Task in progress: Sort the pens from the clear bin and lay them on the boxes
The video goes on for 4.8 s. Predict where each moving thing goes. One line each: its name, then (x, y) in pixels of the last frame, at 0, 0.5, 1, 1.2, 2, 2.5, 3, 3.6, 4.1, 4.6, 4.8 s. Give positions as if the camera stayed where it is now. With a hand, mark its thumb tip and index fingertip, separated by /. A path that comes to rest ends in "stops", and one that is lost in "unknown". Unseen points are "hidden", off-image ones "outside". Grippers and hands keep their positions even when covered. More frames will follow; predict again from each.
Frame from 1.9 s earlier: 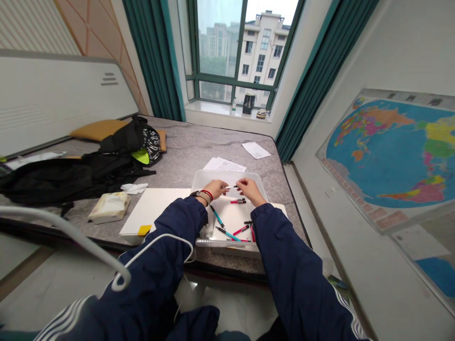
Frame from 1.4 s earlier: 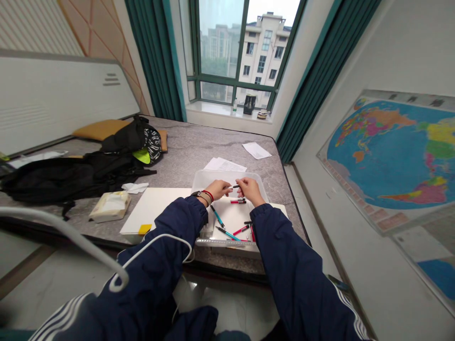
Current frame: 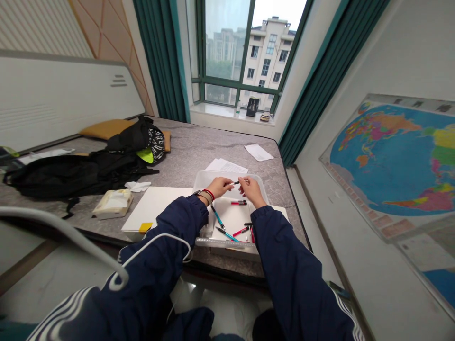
black and clear pen: (237, 183) (237, 182) (236, 181) (237, 180) (233, 185) (230, 177) (235, 185) (235, 187) (231, 186) (228, 185) (226, 180)
right hand: (239, 179)/(239, 185) (238, 178)/(239, 184) (237, 178)/(237, 181) (236, 180)/(237, 182) (233, 182)/(235, 181) (231, 229)/(236, 226) (243, 235)/(243, 231) (213, 240)/(207, 237) (203, 240)/(202, 243) (212, 228)/(207, 229) (220, 204)/(219, 204)

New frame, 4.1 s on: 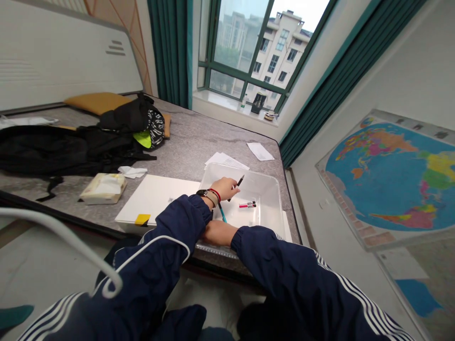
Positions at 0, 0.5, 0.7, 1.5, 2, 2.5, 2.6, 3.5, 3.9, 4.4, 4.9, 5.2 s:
black and clear pen: (237, 185) (234, 183) (233, 178) (237, 171) stops
left hand: (239, 191)/(236, 191) (237, 186)/(234, 188) (237, 182)/(234, 183) (242, 171)/(239, 170) stops
right hand: (204, 238)/(202, 240) (214, 226)/(209, 227) (226, 203)/(225, 203) (248, 182)/(249, 180) (251, 181)/(252, 178) (251, 181)/(251, 178) (251, 181)/(251, 178) (255, 177)/(250, 186) (254, 177)/(250, 185) stops

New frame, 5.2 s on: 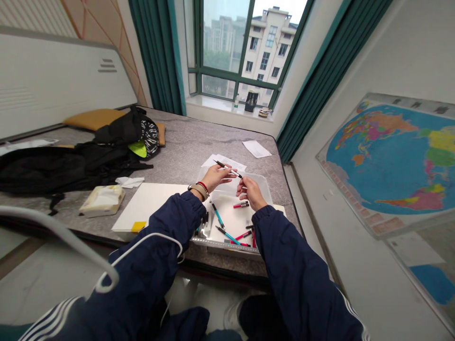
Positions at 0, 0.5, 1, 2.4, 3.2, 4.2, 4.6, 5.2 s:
left hand: (234, 169)/(231, 168) (234, 169)/(231, 168) (232, 169)/(230, 168) (229, 179)/(228, 177) (229, 178)/(228, 176) (233, 176)/(230, 173) stops
right hand: (242, 176)/(241, 183) (242, 175)/(241, 184) (241, 178)/(241, 182) (224, 241)/(221, 240) (229, 239)/(228, 236) (239, 185)/(241, 184) (241, 183)/(243, 182) (244, 180)/(242, 186)

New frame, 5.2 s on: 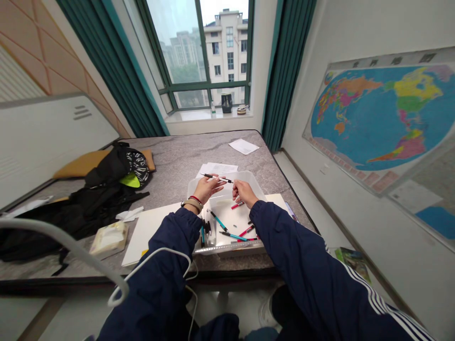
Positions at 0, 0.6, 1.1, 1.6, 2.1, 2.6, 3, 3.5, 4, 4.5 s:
black and clear pen: (218, 178) (219, 179) (220, 181) (218, 182) (218, 185) (217, 187) (218, 188) (220, 198) (223, 217) (224, 220)
left hand: (221, 179)/(218, 177) (222, 180)/(219, 178) (223, 180)/(220, 178) (222, 181)/(218, 179) (223, 181)/(219, 181) (225, 181)/(221, 180) (226, 183)/(222, 180) (227, 195)/(224, 196) (225, 208)/(224, 213) (217, 192)/(217, 200)
right hand: (233, 181)/(232, 187) (234, 180)/(233, 188) (231, 184)/(232, 187) (232, 182)/(232, 190) (231, 185)/(231, 190) (232, 187)/(230, 191) (230, 194)/(228, 194) (228, 196)/(228, 196) (226, 211)/(227, 209) (229, 218)/(230, 214)

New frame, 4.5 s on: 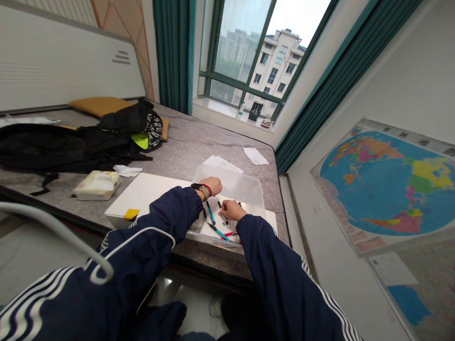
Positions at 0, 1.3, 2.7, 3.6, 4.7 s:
teal pen: (210, 211) (225, 197) (230, 197) stops
red pen barrel: (231, 206) (231, 206) (221, 225) (228, 193) (233, 188)
left hand: (221, 186)/(217, 192) (221, 186)/(218, 193) (219, 196)/(220, 197) (235, 187)/(229, 200) (238, 187)/(232, 197)
right hand: (220, 214)/(223, 212) (235, 201)/(234, 200) (219, 223)/(225, 219) (225, 193)/(226, 193) (228, 190)/(230, 190)

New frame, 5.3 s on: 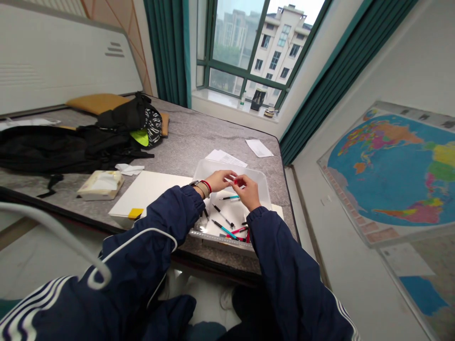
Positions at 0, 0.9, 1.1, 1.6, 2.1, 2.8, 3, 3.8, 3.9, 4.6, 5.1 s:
red pen barrel: (234, 182) (230, 177) (230, 178) (229, 175) (229, 175) (227, 169) (223, 164) (226, 179) (226, 179) (225, 184) (230, 186)
thin pen refill: hidden hidden hidden hidden hidden hidden (213, 200) (232, 191) (232, 191) (230, 191) (235, 187)
left hand: (231, 184)/(237, 179) (231, 181)/(233, 180) (229, 184)/(232, 182) (228, 182)/(230, 181) (228, 183)/(230, 182) (230, 174)/(230, 178) (227, 169)/(227, 172) (224, 181)/(225, 178) (223, 182)/(225, 179) (222, 185)/(224, 183) (227, 189)/(228, 188)
right hand: (232, 182)/(234, 182) (215, 216)/(217, 213) (213, 218)/(212, 213) (206, 208)/(206, 204) (203, 210)/(206, 208) (207, 207)/(206, 206) (217, 201)/(215, 200) (239, 191)/(237, 188) (239, 191)/(237, 188) (239, 193)/(236, 191) (232, 190)/(235, 189)

